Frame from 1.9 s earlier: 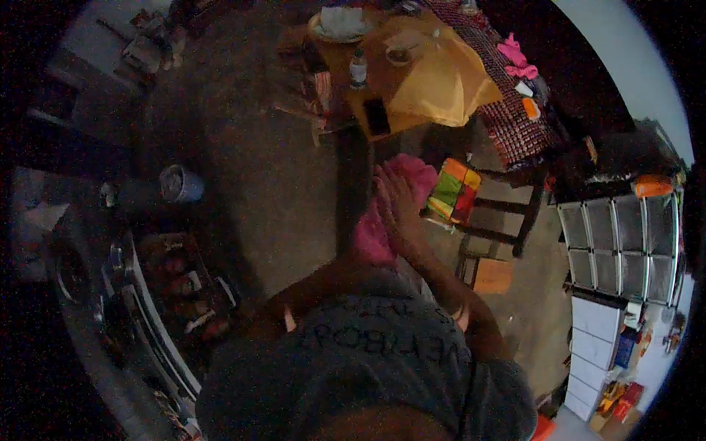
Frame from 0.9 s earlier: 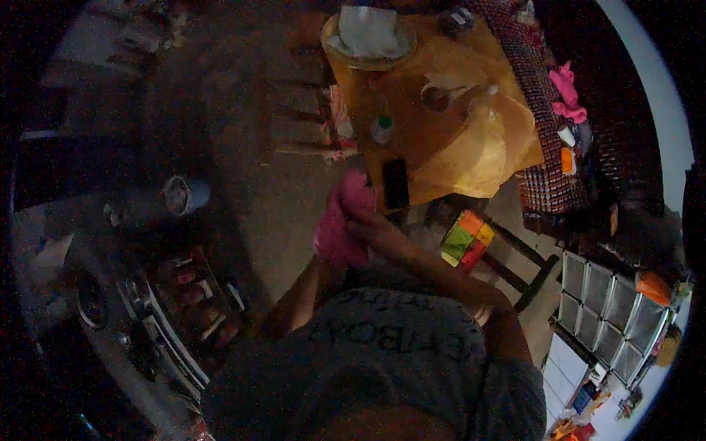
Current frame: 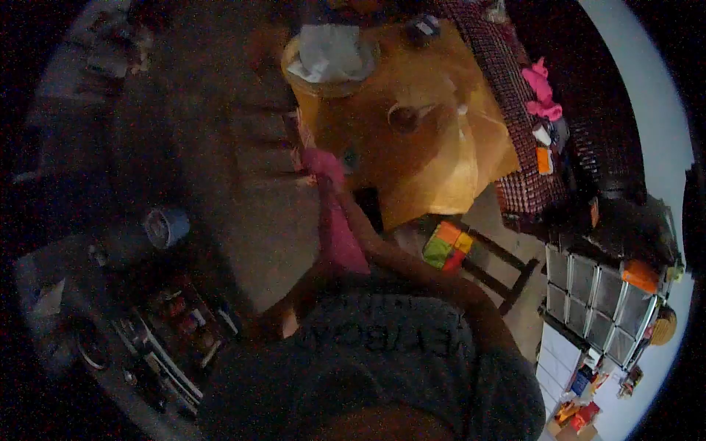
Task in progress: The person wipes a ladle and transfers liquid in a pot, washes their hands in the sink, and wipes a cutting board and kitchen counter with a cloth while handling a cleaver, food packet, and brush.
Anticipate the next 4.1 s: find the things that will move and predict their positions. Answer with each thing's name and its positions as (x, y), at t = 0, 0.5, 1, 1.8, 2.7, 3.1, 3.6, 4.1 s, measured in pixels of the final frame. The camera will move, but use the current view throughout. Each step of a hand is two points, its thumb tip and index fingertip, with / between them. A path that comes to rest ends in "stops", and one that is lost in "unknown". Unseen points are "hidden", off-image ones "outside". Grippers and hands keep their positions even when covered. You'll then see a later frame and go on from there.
pink cleaning cloth: (336, 215) (314, 220) (319, 267) (212, 260) (160, 130) (111, 95) (113, 29) outside
left hand: (325, 204)/(337, 193) (318, 223)/(317, 202) (281, 256)/(292, 243) (217, 261)/(221, 254) (149, 147)/(156, 141) (117, 90)/(124, 85) (119, 25)/(126, 21) outside
right hand: (317, 217)/(309, 190) (294, 240)/(285, 215) (303, 283)/(290, 260) (207, 261)/(203, 241) (151, 132)/(150, 133) (104, 85)/(101, 91) (113, 13)/(107, 17) unknown

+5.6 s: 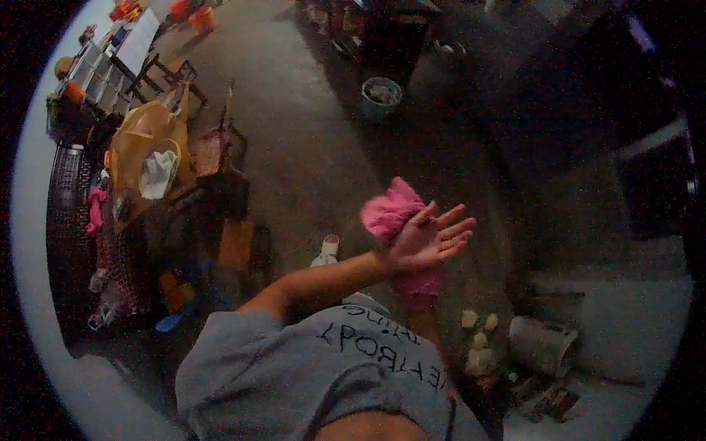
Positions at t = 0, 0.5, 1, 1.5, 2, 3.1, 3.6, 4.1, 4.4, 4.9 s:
pink cleaning cloth: hidden hidden hidden (320, 83) (319, 17) outside outside outside (417, 1) (405, 0)
left hand: (438, 206)/(466, 210) (430, 200)/(455, 191) (362, 76)/(379, 61) (317, 42)/(335, 32) (327, 13)/(340, 13) outside outside outside outside outside

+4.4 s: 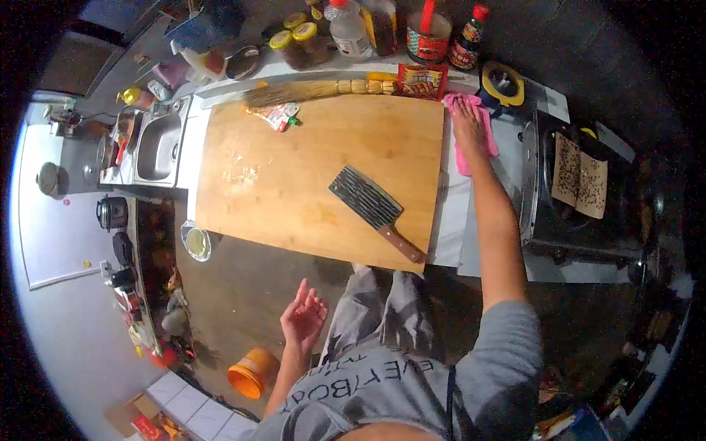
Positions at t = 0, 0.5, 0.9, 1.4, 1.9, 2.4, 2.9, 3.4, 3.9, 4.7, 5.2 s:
pink cleaning cloth: (470, 130) (467, 163) (468, 149) stops
straw hand brush: (320, 89) (320, 89) (320, 89) (320, 89) (320, 89) (320, 89) (315, 85) (325, 96) (377, 131) (238, 140) (228, 210)
orange and white sauce pouch with green cap: (275, 115) (275, 115) (275, 115) (275, 115) (275, 115) (275, 115) (275, 115) (275, 115) (260, 107) (139, 296) (147, 292)
left hand: (296, 299)/(304, 280) (289, 276)/(302, 259) (299, 273)/(309, 254) (310, 275)/(319, 255) (305, 240)/(319, 237) (181, 246)/(188, 242) (200, 251)/(198, 246) (264, 151)/(261, 154) (264, 119)/(263, 123) (149, 303)/(148, 299) (157, 303)/(157, 297)
right hand: (458, 116)/(458, 101) (458, 160)/(457, 145) (451, 151)/(452, 139) (449, 147)/(450, 146) (310, 255)/(309, 249) (261, 230)/(264, 223) (347, 103)/(349, 81) (345, 115)/(349, 99) (389, 178)/(391, 149) (232, 176)/(235, 155) (227, 255)/(221, 233)

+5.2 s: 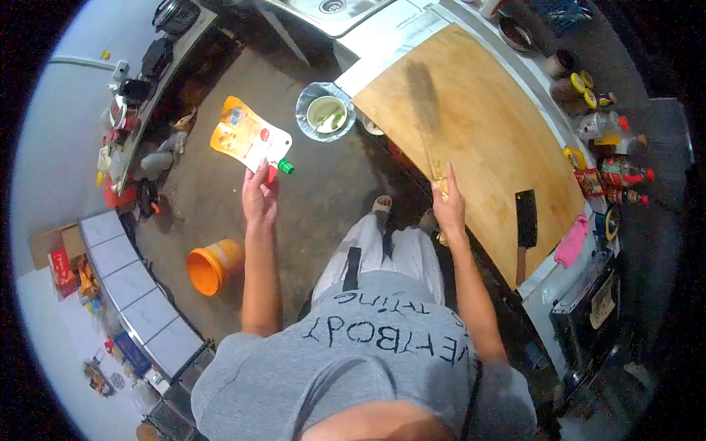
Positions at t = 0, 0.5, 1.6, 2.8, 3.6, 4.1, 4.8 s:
pink cleaning cloth: (571, 241) (571, 241) (570, 249) (529, 101) (542, 135) (537, 107) (513, 90)
straw hand brush: (429, 132) (428, 129) (534, 171) stops
orange and white sauce pouch with green cap: (252, 137) (290, 137) (492, 170) (495, 148) stops
left hand: (262, 165)/(260, 154) (287, 174)/(293, 160) (477, 205)/(467, 193) (421, 68)/(427, 68) (432, 68)/(439, 69) (494, 62)/(503, 53) (482, 54)/(493, 41)
right hand: (429, 184)/(445, 161) (443, 204)/(459, 176) (594, 256)/(589, 245) (551, 79)/(551, 79) (542, 99)/(547, 99) (578, 96)/(570, 104) (506, 53)/(512, 49)

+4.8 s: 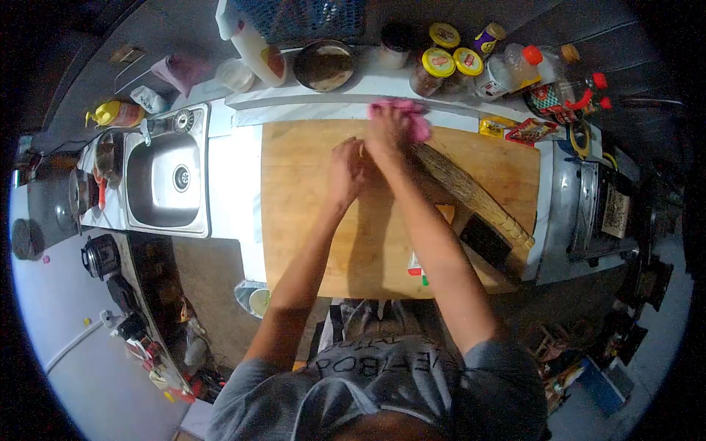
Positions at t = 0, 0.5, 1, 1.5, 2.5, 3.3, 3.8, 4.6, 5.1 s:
pink cleaning cloth: (404, 118) (460, 114) (484, 131) (471, 129) (306, 111) (310, 129) (400, 114) (255, 112) (278, 111)
left hand: (360, 163)/(358, 140) (347, 177)/(345, 158) (451, 191)/(458, 178) (413, 213)/(424, 196) (293, 221)/(298, 208) (287, 140)/(295, 123) (386, 128)/(389, 117) (248, 125)/(246, 116) (271, 121)/(271, 113)
right hand: (374, 122)/(375, 107) (487, 119)/(481, 112) (464, 129)/(468, 123) (456, 127)/(459, 118) (288, 122)/(285, 108) (320, 109)/(311, 106) (417, 124)/(415, 113) (262, 109)/(264, 106) (288, 115)/(288, 111)

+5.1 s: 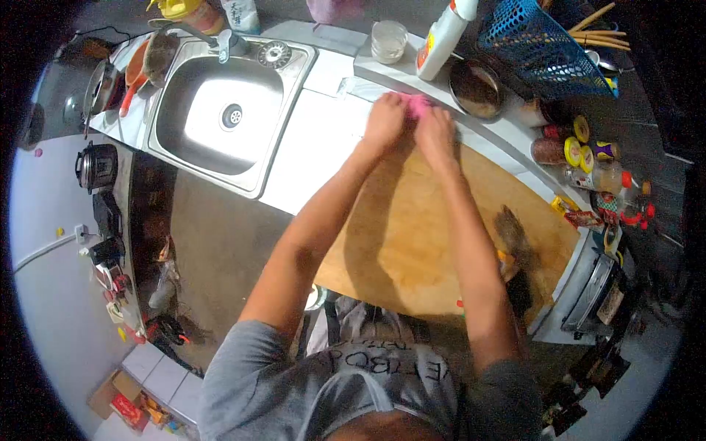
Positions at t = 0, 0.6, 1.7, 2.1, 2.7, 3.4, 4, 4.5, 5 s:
pink cleaning cloth: (415, 107) (354, 98) (359, 121) (372, 113) (321, 223) (322, 298) (280, 339) (328, 295) (421, 255)
left hand: (402, 113)/(404, 104) (327, 106)/(330, 99) (362, 140)/(361, 131) (367, 123)/(372, 102) (324, 243)/(327, 230) (294, 303)/(304, 281) (263, 336)/(265, 327) (284, 300)/(295, 276) (410, 273)/(419, 240)
right hand: (425, 118)/(424, 113) (354, 107)/(345, 100) (406, 190)/(404, 181) (426, 218)/(424, 209) (405, 247)/(401, 239) (349, 284)/(338, 278) (290, 335)/(285, 330) (352, 263)/(340, 264) (427, 233)/(423, 227)

